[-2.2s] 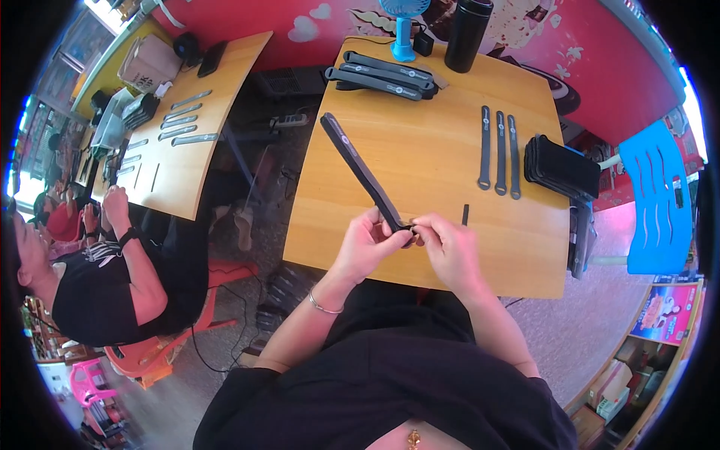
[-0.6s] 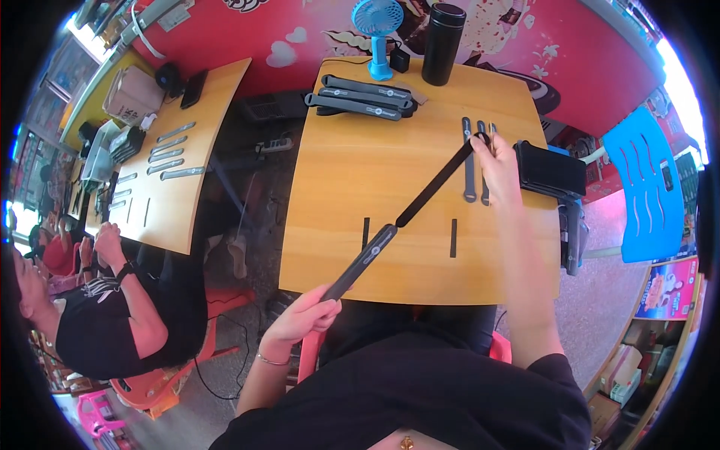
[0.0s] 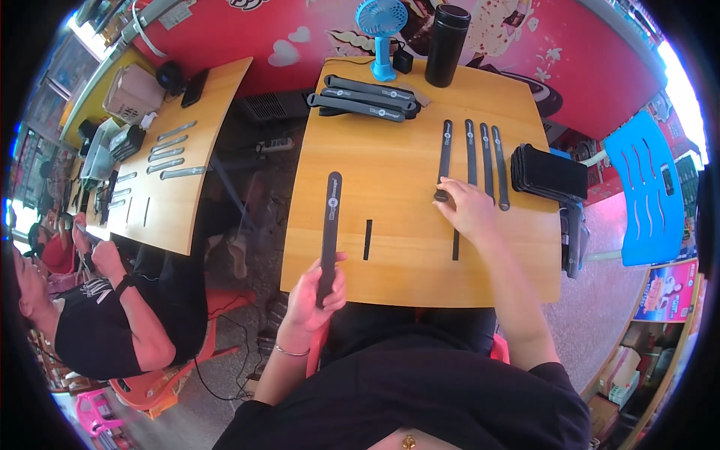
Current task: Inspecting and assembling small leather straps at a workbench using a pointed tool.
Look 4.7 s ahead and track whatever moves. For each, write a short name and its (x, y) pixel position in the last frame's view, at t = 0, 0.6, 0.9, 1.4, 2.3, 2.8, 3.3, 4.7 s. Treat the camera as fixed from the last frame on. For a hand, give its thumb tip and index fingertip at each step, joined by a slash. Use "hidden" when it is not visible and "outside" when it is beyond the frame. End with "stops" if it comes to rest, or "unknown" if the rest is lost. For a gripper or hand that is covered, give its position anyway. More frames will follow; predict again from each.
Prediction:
thin stack of grey straps: (330, 238) (331, 232) (326, 229) (353, 215) (349, 222) (327, 230) (324, 229) (311, 239)
thin wooden pick: (472, 151) (448, 167) (433, 177) (444, 205) (461, 258) (402, 267) (400, 262) (397, 253)
left hand: (322, 262)/(347, 252) (340, 257)/(352, 236) (338, 255)/(344, 230) (366, 243)/(368, 219) (374, 252)/(377, 226) (379, 254)/(373, 230) (382, 252)/(371, 228) (388, 247)/(371, 225)
right hand: (444, 196)/(449, 182) (454, 192)/(459, 180) (445, 180)/(444, 179) (516, 220)/(505, 225) (479, 243)/(472, 230) (428, 275)/(415, 259) (429, 270)/(417, 255) (408, 261)/(399, 254)

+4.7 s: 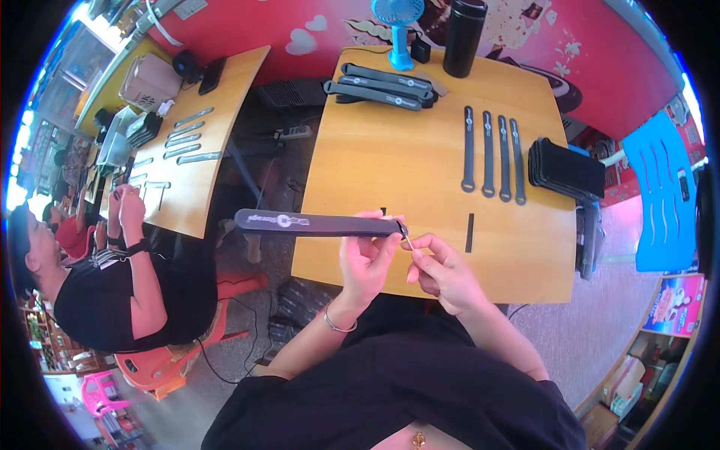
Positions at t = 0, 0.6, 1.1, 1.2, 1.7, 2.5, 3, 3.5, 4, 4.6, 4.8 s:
thin stack of grey straps: (323, 225) (402, 188) (447, 184) (447, 180) (441, 162) (349, 188) (353, 175) (375, 179) (364, 165) (381, 202) (351, 192)
grey strap with logo: hidden hidden hidden hidden hidden hidden hidden hidden hidden (376, 185) (349, 192)
thin wooden pick: (408, 242) (452, 230) (482, 221) (480, 220) (479, 210) (417, 219) (410, 216) (417, 225) (417, 227) (383, 229) hidden
pile of grey strap bundles: (380, 87) (380, 87) (369, 78) (358, 78) stops
left hand: (399, 235)/(384, 212) (391, 175)/(393, 139) (405, 107)/(413, 84) (392, 104)/(401, 78) (328, 84)/(281, 59) (417, 229)/(408, 190) (417, 225)/(404, 188) (422, 237)/(418, 202) (415, 223)/(405, 234) (393, 222)/(399, 213) (374, 213)/(374, 200)
right hand: (419, 250)/(411, 243) (466, 226)/(461, 208) (489, 231)/(483, 217) (487, 229)/(480, 216) (484, 222)/(478, 204) (428, 236)/(427, 215) (423, 232)/(421, 215) (431, 233)/(422, 225) (423, 230)/(416, 218) (422, 241)/(403, 218) (437, 239)/(423, 211)

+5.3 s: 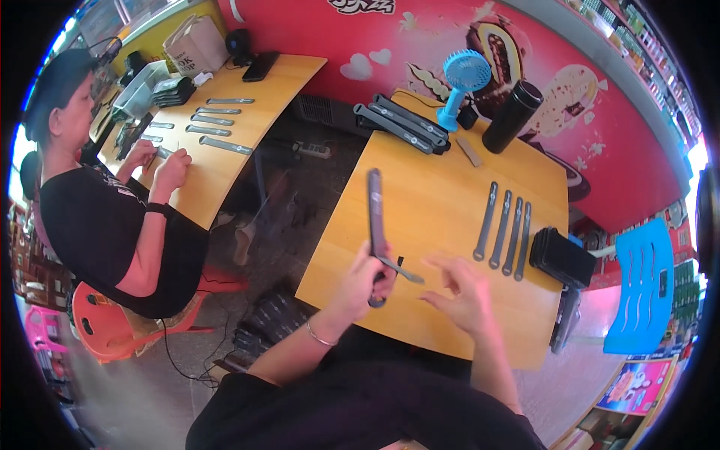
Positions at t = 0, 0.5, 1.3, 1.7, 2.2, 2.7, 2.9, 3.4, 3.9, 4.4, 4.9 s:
thin stack of grey straps: (376, 236) (401, 263) (337, 237) (339, 231) (351, 233) (354, 232) (347, 233) (330, 252) (332, 261) (351, 218) (367, 209)
grey strap with logo: (377, 238) (452, 229) (449, 219) (471, 201) (471, 207) stops
thin wooden pick: hidden hidden hidden (448, 218) (450, 226) (417, 283) (417, 287) (410, 282) (408, 274) (403, 259) (411, 268)
left hand: (383, 257)/(386, 246) (395, 288)/(409, 276) (333, 249)/(355, 245) (332, 247)/(356, 242) (367, 257)/(379, 240) (396, 263)/(399, 240) (396, 264)/(394, 240) (401, 270)/(391, 241) (404, 274)/(393, 239) (406, 267)/(392, 246) (414, 274)/(411, 255)
right hand: (439, 282)/(437, 260) (472, 208)/(469, 206) (438, 258)/(444, 249) (458, 232)/(463, 221) (461, 241)/(466, 230) (438, 296)/(435, 281) (437, 301)/(434, 286) (432, 300)/(429, 285) (420, 291)/(418, 274) (415, 280)/(417, 259) (420, 279)/(416, 261)

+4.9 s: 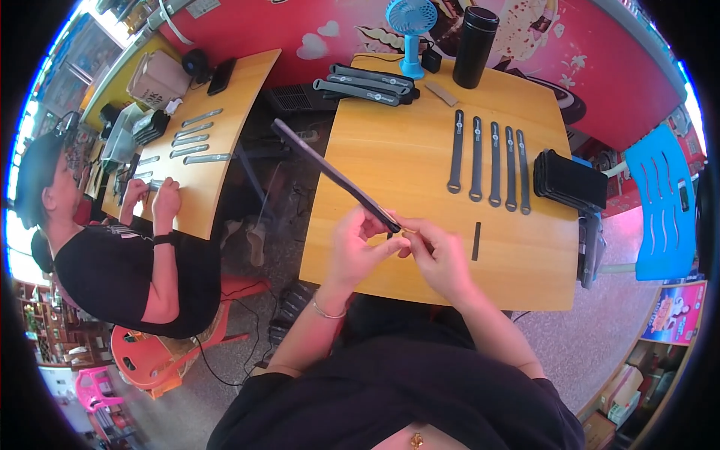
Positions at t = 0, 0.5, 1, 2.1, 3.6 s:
thin stack of grey straps: (338, 178) (344, 193) (395, 216) (400, 237) (306, 214)
grey strap with logo: hidden hidden (396, 200) (470, 176) (426, 154)
thin wooden pick: (398, 225) (396, 232) (394, 240) (513, 127) (411, 184)
left hand: (402, 231)/(395, 212) (406, 239)/(401, 245) (400, 238)/(405, 221) (390, 262)/(401, 258) (310, 232)/(329, 218)
right hand: (411, 235)/(401, 217) (427, 227)/(412, 214) (438, 251)/(419, 231) (501, 141)/(495, 143) (421, 197)/(427, 180)

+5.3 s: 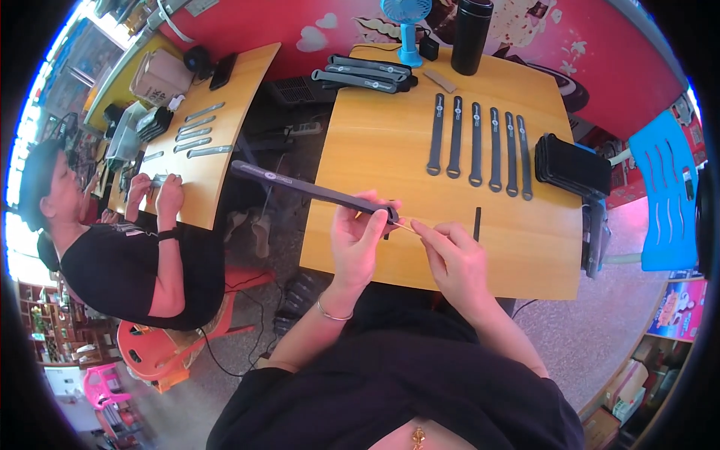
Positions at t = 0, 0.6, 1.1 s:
thin stack of grey straps: (317, 191) (310, 238) (317, 219)
left hand: (384, 210)/(378, 188) (387, 216)/(375, 196) (396, 217)/(376, 192)
right hand: (431, 238)/(421, 221) (413, 239)/(402, 235) (411, 228)/(411, 214)

